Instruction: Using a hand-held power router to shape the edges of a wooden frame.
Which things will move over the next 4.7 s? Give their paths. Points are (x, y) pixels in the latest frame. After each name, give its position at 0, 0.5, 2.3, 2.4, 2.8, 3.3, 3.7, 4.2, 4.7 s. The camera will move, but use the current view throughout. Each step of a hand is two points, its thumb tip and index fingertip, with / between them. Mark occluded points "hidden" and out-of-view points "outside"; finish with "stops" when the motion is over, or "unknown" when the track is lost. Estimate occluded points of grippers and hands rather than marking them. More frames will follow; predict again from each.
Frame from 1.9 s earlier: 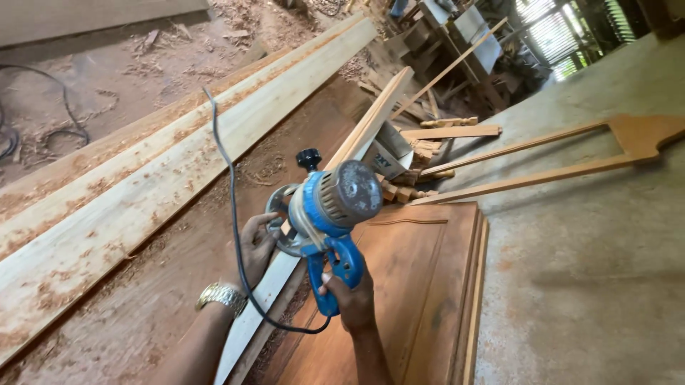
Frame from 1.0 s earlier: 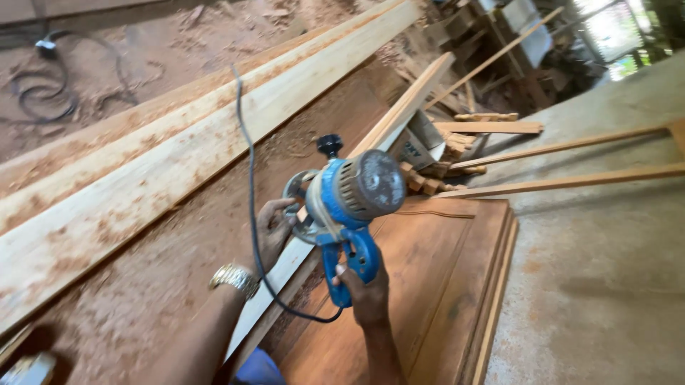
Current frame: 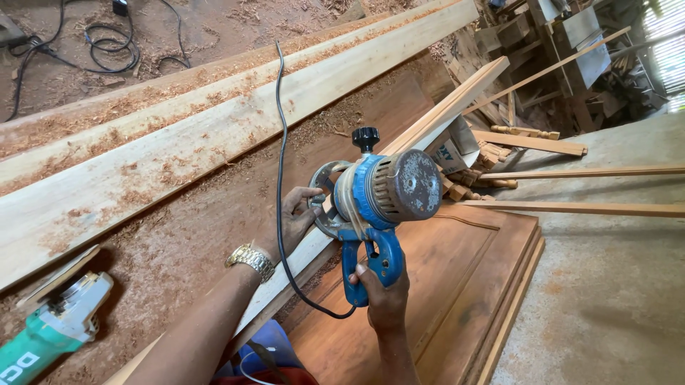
blue power router: (371, 199) (368, 198) hidden (288, 92) (168, 322) outside outside outside outside
left hand: (320, 210)/(318, 194) (317, 212)/(316, 196) (359, 255)/(350, 247) (363, 258)/(356, 256) (334, 323)/(324, 328) outside outside outside outside

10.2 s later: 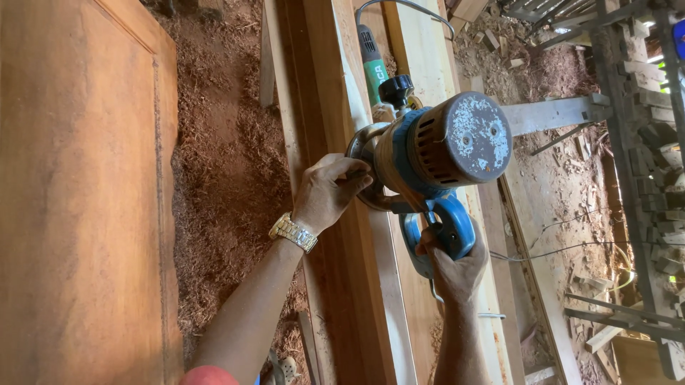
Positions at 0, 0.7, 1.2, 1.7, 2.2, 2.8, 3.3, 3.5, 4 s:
blue power router: (427, 158) (428, 138) (428, 94) (415, 57) (407, 23) outside outside outside outside
left hand: (371, 179)/(365, 168) (372, 159)/(366, 148) (375, 117)/(369, 106) (365, 81)/(359, 72) (358, 43)/(352, 36) (354, 16)/(348, 8) (352, 4)/outside outside outside
right hand: (428, 236)/(441, 213) (432, 217)/(441, 188) (430, 168)/(441, 142) (423, 141)/(433, 113) (412, 106)/(424, 78) (405, 75)/(421, 50) (404, 64)/(419, 38) (402, 57)/(417, 32) (405, 43)/(417, 11)

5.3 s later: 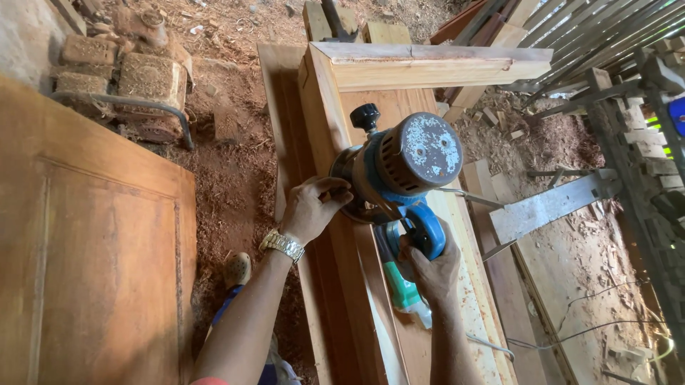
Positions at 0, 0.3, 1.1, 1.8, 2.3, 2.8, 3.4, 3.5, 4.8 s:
blue power router: (394, 174) (395, 170) (398, 155) (396, 131) (392, 111) stops
left hand: (351, 195)/(345, 183) (350, 192)/(345, 180) (350, 177)/(345, 165) (351, 160)/(345, 149) (348, 137)/(342, 129) (347, 135)/(342, 126) (354, 133)/(352, 122) stops
right hand: (411, 248)/(417, 217) (410, 240)/(417, 212) (410, 223)/(416, 196) (412, 202)/(416, 172) (399, 173)/(410, 147) (402, 172)/(407, 142) (398, 167)/(406, 149) (397, 167)/(406, 150) (398, 169)/(402, 155)

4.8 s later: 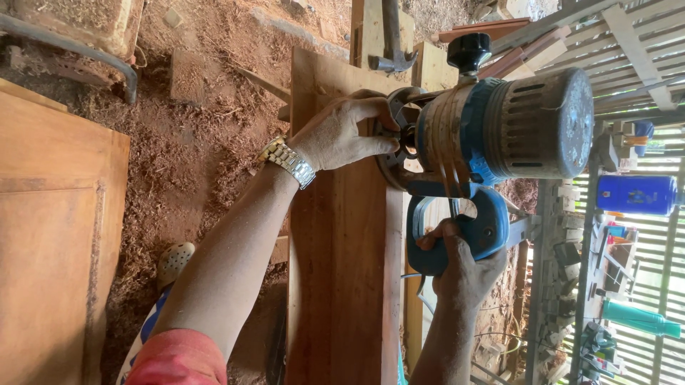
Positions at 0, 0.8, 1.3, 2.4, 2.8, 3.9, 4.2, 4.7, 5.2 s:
blue power router: (474, 137) (482, 139) (483, 142) (486, 148) (487, 148) (477, 146) (466, 142) (463, 141) (477, 134)
left hand: (399, 149)/(399, 127) (397, 155)/(397, 121) (399, 158)/(395, 104) (406, 158)/(406, 136) (408, 153)/(408, 137) (416, 133)/(412, 115) (416, 123)/(423, 110) (421, 118)/(424, 107) (434, 124)/(433, 110)
right hand: (448, 228)/(460, 208) (452, 232)/(468, 209) (453, 233)/(466, 215) (455, 232)/(477, 203) (454, 231)/(479, 204) (446, 218)/(472, 198) (433, 217)/(456, 197) (432, 210)/(457, 192) (459, 194)/(478, 183)

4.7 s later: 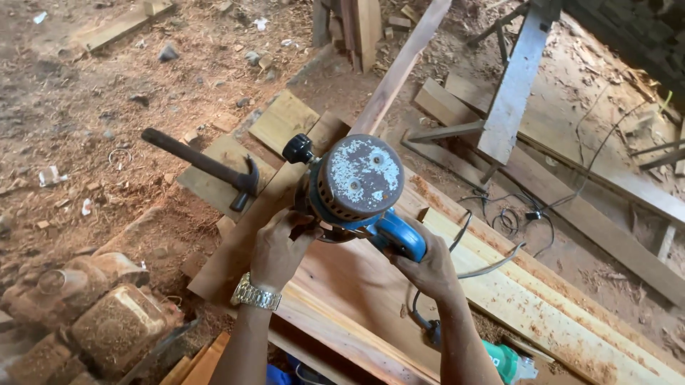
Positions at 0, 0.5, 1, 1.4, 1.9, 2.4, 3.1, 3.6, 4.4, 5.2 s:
blue power router: (353, 192) (354, 176) (356, 166) (366, 157) (384, 129) (391, 119) (403, 109) (415, 96) (428, 80) (438, 65)
left hand: (317, 230)/(309, 215) (326, 211)/(315, 199) (331, 203)/(322, 192) (338, 195)/(331, 181) (355, 165)/(348, 151) (361, 151)/(353, 138) (367, 141)/(361, 130) (377, 129)/(369, 121) (389, 113)/(379, 106) (395, 100)/(388, 93)
right hand: (395, 259)/(394, 220) (394, 235)/(395, 203) (396, 227)/(399, 192) (404, 219)/(410, 186) (413, 186)/(423, 155) (418, 174)/(430, 143) (424, 165)/(432, 140) (432, 153)/(441, 129) (444, 134)/(452, 113) (450, 121)/(462, 96)

